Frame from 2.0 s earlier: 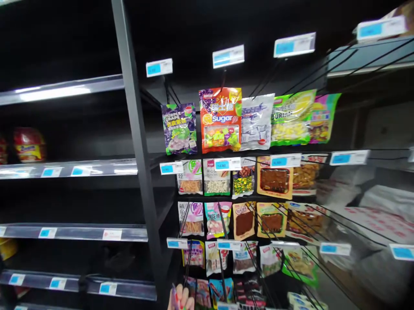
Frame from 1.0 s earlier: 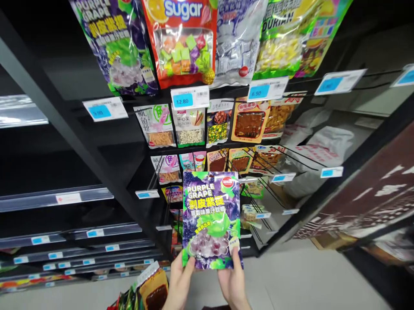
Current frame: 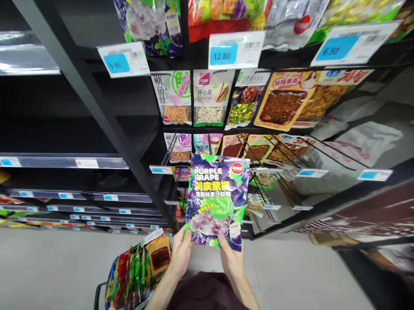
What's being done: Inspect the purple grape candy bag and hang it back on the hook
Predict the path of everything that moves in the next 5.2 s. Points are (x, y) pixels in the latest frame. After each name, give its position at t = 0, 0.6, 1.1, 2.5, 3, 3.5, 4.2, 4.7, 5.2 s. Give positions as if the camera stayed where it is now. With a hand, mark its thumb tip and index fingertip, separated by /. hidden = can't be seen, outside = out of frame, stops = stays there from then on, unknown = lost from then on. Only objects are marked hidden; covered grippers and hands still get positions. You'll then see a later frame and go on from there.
purple grape candy bag: (217, 201) (218, 200) (218, 199) (215, 200) (207, 208) stops
left hand: (191, 228)/(196, 221) (191, 225)/(196, 218) (191, 224)/(196, 218) (210, 248)/(207, 224) (196, 244)/(199, 228) (198, 240)/(201, 227) unknown
right hand: (221, 234)/(224, 220) (217, 234)/(219, 223) (217, 232)/(218, 222) (204, 248)/(209, 226) (228, 234)/(219, 237) (227, 234)/(220, 249) (227, 237)/(219, 251) stops

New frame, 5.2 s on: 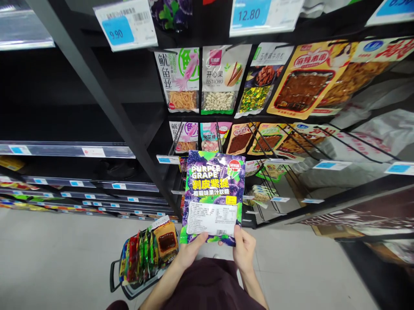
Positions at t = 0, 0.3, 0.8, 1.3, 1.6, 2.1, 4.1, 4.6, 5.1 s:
purple grape candy bag: (213, 198) (214, 198) (214, 198) (212, 198) (212, 198) (237, 205) (233, 206) (226, 216) (208, 207)
left hand: (204, 232)/(207, 219) (205, 231)/(208, 218) (205, 231)/(209, 219) (204, 233)/(204, 219) (206, 233)/(207, 220) (227, 268)/(247, 267) (222, 259)/(237, 258) (196, 240)/(218, 222) (207, 240)/(208, 225)
right hand: (235, 227)/(225, 241) (235, 225)/(225, 237) (235, 226)/(226, 238) (232, 225)/(228, 225) (229, 229)/(232, 219) (258, 224)/(231, 215) (256, 221)/(230, 210) (247, 229)/(224, 220) (222, 227)/(229, 210)

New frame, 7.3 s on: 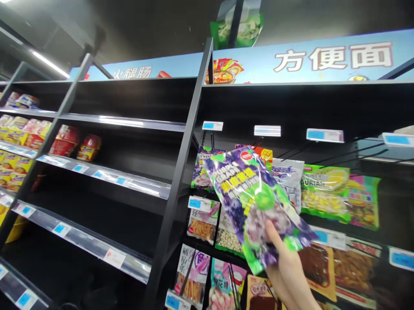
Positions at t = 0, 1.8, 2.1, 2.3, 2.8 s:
purple grape candy bag: (257, 207) (216, 170) (213, 171) hidden hidden
right hand: (266, 224)/(267, 214) (210, 176)/(207, 174) unknown

